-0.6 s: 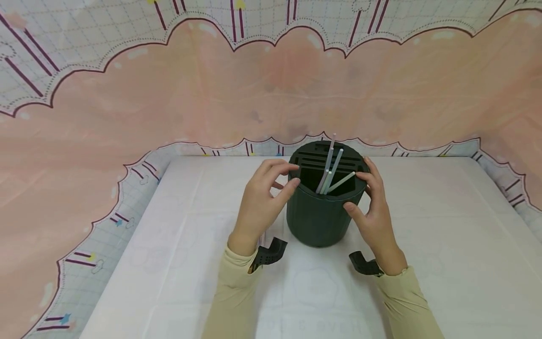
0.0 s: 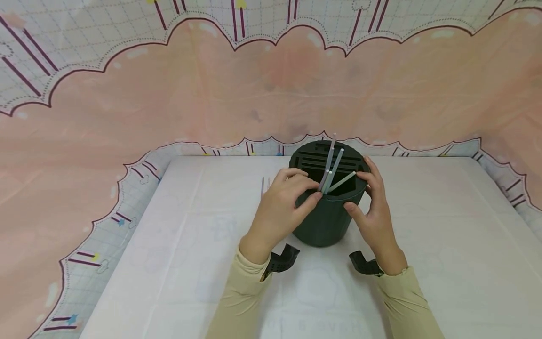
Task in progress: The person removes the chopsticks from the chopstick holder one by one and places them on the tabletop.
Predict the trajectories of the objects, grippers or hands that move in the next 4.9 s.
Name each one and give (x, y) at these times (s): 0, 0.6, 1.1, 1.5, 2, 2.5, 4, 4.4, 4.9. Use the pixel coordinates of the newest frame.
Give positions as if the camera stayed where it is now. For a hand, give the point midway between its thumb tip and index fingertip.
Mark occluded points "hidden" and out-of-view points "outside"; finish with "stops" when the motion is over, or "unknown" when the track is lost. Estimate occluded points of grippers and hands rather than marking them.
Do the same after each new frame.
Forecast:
purple chopstick: (323, 182) (315, 174) (264, 170) (220, 171) (238, 168) (250, 188) (252, 215) stops
left hand: (314, 191) (313, 184) (263, 168) (214, 164) (234, 160) (248, 169) (249, 197) (252, 191) (270, 185)

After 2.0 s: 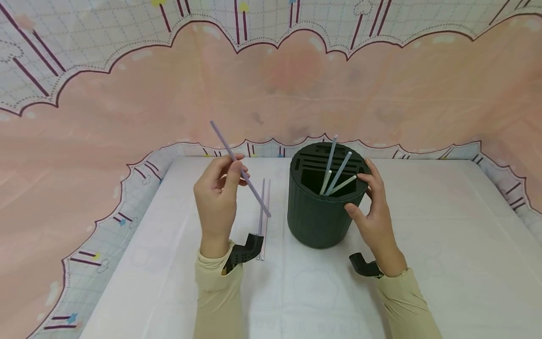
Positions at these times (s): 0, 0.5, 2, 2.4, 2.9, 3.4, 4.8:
purple chopstick: (240, 169) (251, 189) (253, 215) stops
green chopstick: (325, 183) (325, 183) (325, 183) (325, 183) (325, 183) (325, 183) (306, 180)
left hand: (236, 161) (249, 170) (250, 197) (254, 192) (272, 186) (291, 176) (306, 183)

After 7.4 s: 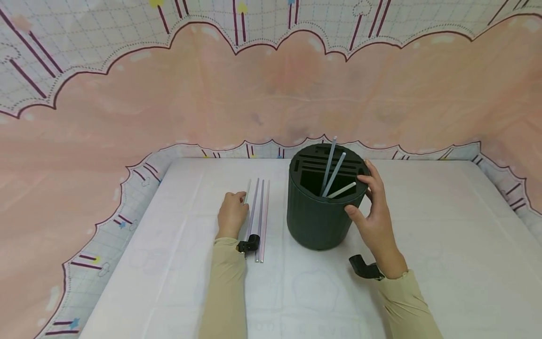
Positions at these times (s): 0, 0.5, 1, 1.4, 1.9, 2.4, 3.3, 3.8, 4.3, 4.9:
blue chopstick: (335, 174) (335, 174) (335, 174) (335, 174) (335, 174) (337, 178) (251, 167) (215, 160) (228, 191) (234, 214)
left hand: (240, 199) (254, 192) (271, 185) (280, 175) (321, 189) (322, 193) (259, 171) (221, 161) (224, 176) (230, 197)

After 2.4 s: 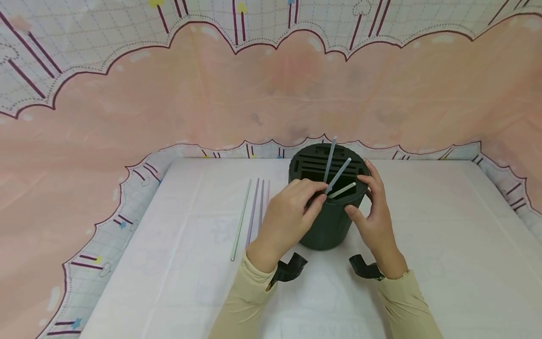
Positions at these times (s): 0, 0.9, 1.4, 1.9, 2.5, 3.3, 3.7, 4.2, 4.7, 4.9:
blue chopstick: (337, 177) (250, 166) (214, 159) (228, 191) (233, 214) stops
green chopstick: (342, 190) (342, 190) (342, 190) (342, 190) (342, 190) (342, 190) (342, 190) (342, 190) (338, 190) (324, 185)
left hand: (321, 192) (258, 170) (220, 160) (223, 176) (230, 197) (250, 189) (286, 179) (327, 192) (328, 196) (321, 190)

